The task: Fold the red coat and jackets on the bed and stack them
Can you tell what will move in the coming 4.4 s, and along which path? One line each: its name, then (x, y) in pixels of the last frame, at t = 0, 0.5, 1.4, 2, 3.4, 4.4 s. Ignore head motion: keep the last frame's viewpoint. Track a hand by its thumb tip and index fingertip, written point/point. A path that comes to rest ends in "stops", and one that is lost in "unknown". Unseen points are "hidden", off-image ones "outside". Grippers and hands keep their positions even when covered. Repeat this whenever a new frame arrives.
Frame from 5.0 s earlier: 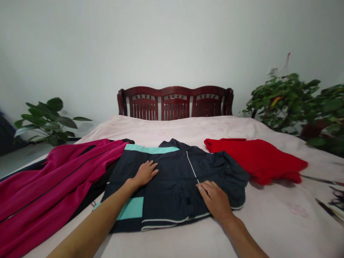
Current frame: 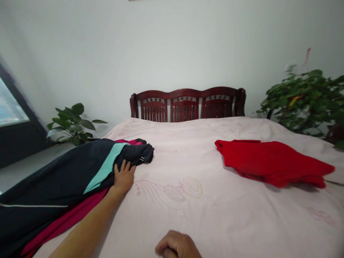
navy jacket with teal panels: (78, 176) (78, 178) (78, 178) (78, 178) (78, 178) (91, 165)
left hand: (131, 172)/(135, 165) (144, 186)/(144, 176) (144, 185)/(144, 176) unknown
right hand: (168, 256)/(155, 256) (181, 221)/(175, 203) (181, 221)/(174, 205) (177, 220)/(174, 204) (177, 221)/(174, 204) (178, 220)/(171, 209)

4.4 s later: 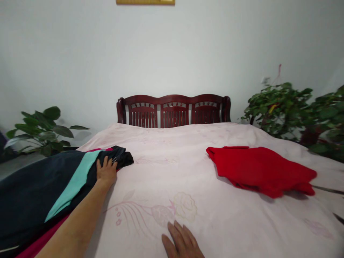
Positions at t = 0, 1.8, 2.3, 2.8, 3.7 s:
navy jacket with teal panels: (54, 188) (44, 197) stops
red buttoned coat: (261, 171) hidden hidden (200, 201) (179, 203)
left hand: (113, 169)/(116, 164) (138, 207)/(139, 194) (145, 214)/(143, 189) (149, 197)/(144, 184) unknown

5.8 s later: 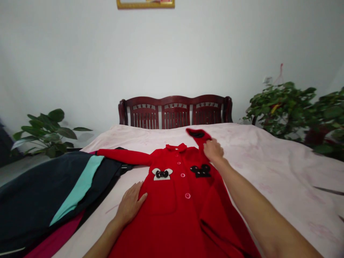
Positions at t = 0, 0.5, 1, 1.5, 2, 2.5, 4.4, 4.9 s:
left hand: (144, 193)/(142, 183) (145, 194)/(141, 183) (145, 193)/(141, 183) (145, 193)/(142, 183) (146, 193)/(142, 183) (145, 193)/(142, 184) (146, 163)/(145, 164) (140, 159)/(141, 162)

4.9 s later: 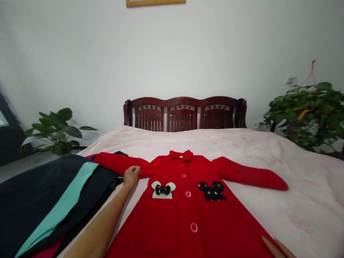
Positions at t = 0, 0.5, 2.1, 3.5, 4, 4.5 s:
red buttoned coat: (185, 211) (185, 211) (186, 215) (189, 217) (189, 222) (192, 232)
left hand: (139, 168)/(140, 170) (131, 180)/(131, 180) unknown

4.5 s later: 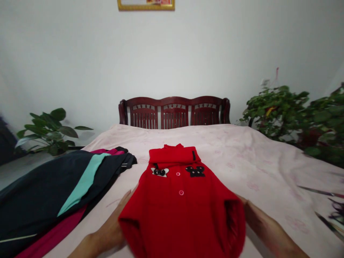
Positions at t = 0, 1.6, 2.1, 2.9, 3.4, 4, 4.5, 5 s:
red buttoned coat: (180, 197) (178, 192) (174, 179) (176, 161) (176, 195) (175, 193) stops
right hand: (242, 202)/(223, 195) (212, 188)/(205, 178) (196, 164)/(200, 162) (202, 157)/(203, 150) (214, 201)/(206, 189) (197, 230)/(184, 202) (179, 212)/(194, 225) (189, 200)/(191, 206)

